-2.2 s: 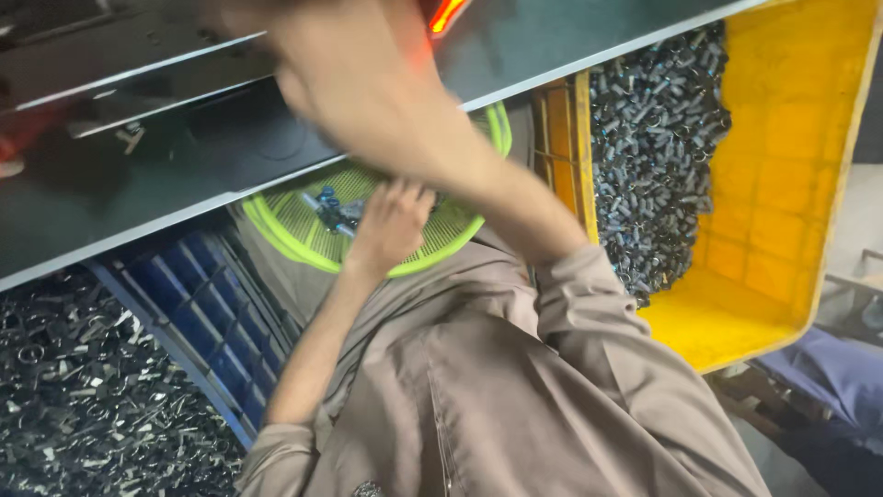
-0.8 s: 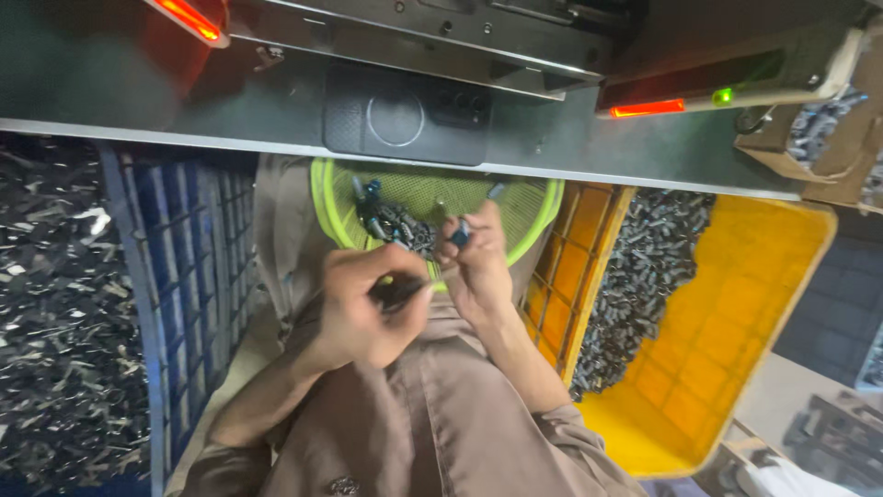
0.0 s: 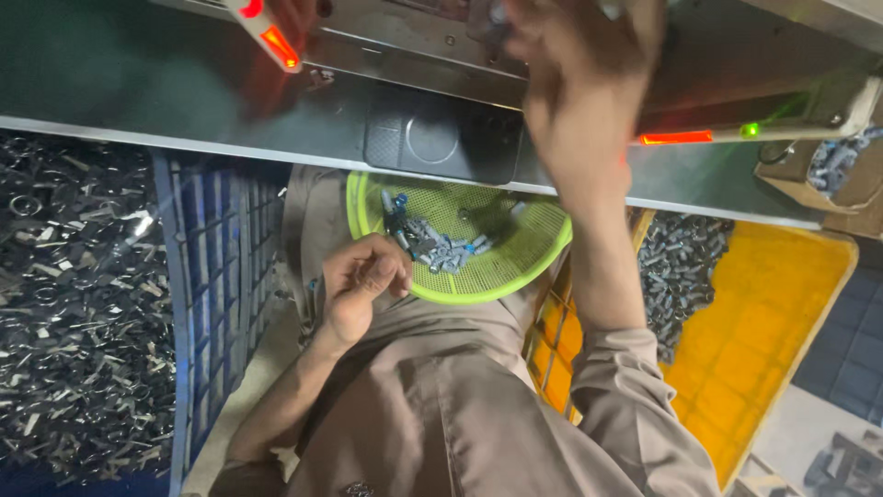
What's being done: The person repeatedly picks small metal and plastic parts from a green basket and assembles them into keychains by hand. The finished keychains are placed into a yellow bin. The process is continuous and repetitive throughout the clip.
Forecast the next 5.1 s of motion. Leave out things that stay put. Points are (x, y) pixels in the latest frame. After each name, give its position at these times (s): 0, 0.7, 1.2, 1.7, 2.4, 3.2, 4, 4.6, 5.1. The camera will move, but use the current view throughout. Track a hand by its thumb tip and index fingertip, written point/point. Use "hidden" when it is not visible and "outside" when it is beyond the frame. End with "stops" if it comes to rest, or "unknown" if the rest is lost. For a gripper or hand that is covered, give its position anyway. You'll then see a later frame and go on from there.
small grey and blue plastic part: hidden (466, 254) (528, 120) hidden hidden hidden hidden hidden hidden
small grey and blue plastic part: hidden hidden hidden hidden hidden (447, 257) (479, 250) (498, 220) (558, 84)
left hand: (389, 266)/(400, 278) (447, 262)/(443, 247) (432, 292)/(433, 277) (410, 244)/(413, 228) (388, 267)/(396, 250) (430, 266)/(443, 236) (428, 261)/(423, 257) (418, 259)/(411, 266) (420, 263)/(416, 273)
right hand: (542, 67)/(528, 62) (463, 253)/(496, 248) (500, 128)/(524, 125) (519, 147)/(502, 128) (421, 268)/(415, 236) (450, 263)/(459, 246) (477, 256)/(488, 239) (502, 221)/(501, 211) (555, 96)/(577, 83)

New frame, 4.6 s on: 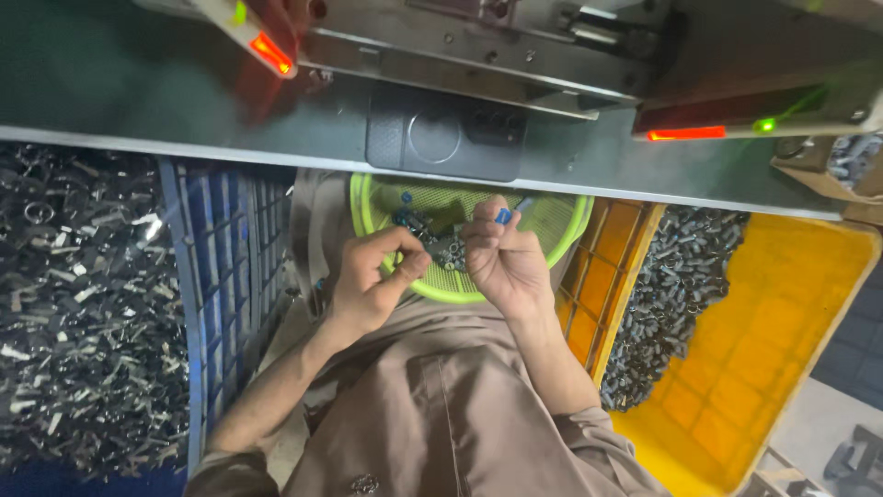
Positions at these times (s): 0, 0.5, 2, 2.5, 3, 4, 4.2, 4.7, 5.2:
small grey and blue plastic part: (504, 217) (561, 78) hidden hidden hidden hidden hidden hidden hidden
small grey and blue plastic part: hidden hidden hidden hidden hidden (451, 259) (484, 242) hidden hidden
left hand: (423, 258)/(416, 265) (426, 261)/(422, 272) (292, 402)/(295, 379) (433, 273)/(432, 258) (436, 246)/(438, 239) (440, 264)/(425, 253) (396, 280)/(386, 273) (369, 278)/(396, 279) (397, 278)/(404, 278)
right hand: (508, 218)/(506, 207) (559, 90)/(581, 76) (453, 239)/(458, 220) unknown

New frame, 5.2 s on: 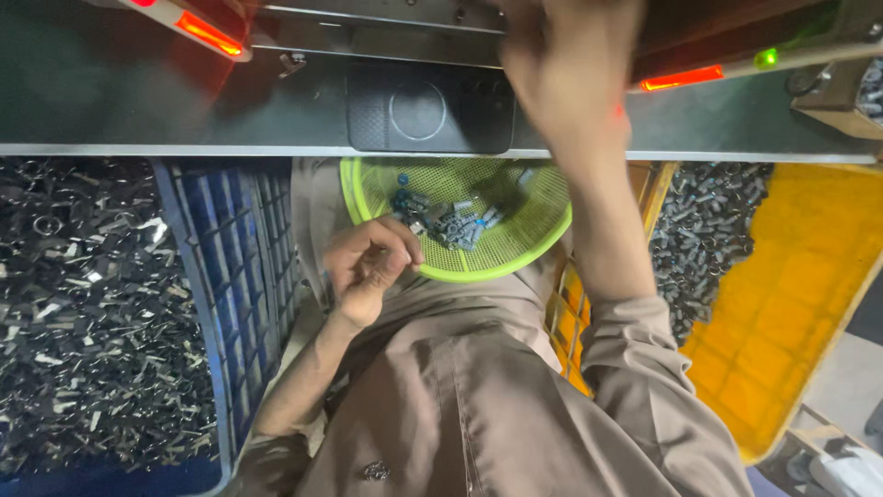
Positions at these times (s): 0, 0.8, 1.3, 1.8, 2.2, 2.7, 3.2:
left hand: (393, 259)/(402, 258) (411, 279)/(417, 252) (390, 242)/(383, 237) (411, 228)/(412, 225) (424, 247)/(418, 238) (429, 253)/(433, 226) (438, 244)/(425, 230)
right hand: (527, 67)/(511, 49) (442, 223)/(455, 211) (513, 40)/(550, 35) (511, 76)/(490, 62) (424, 264)/(441, 218) (454, 230)/(458, 225) (451, 244)/(455, 225)

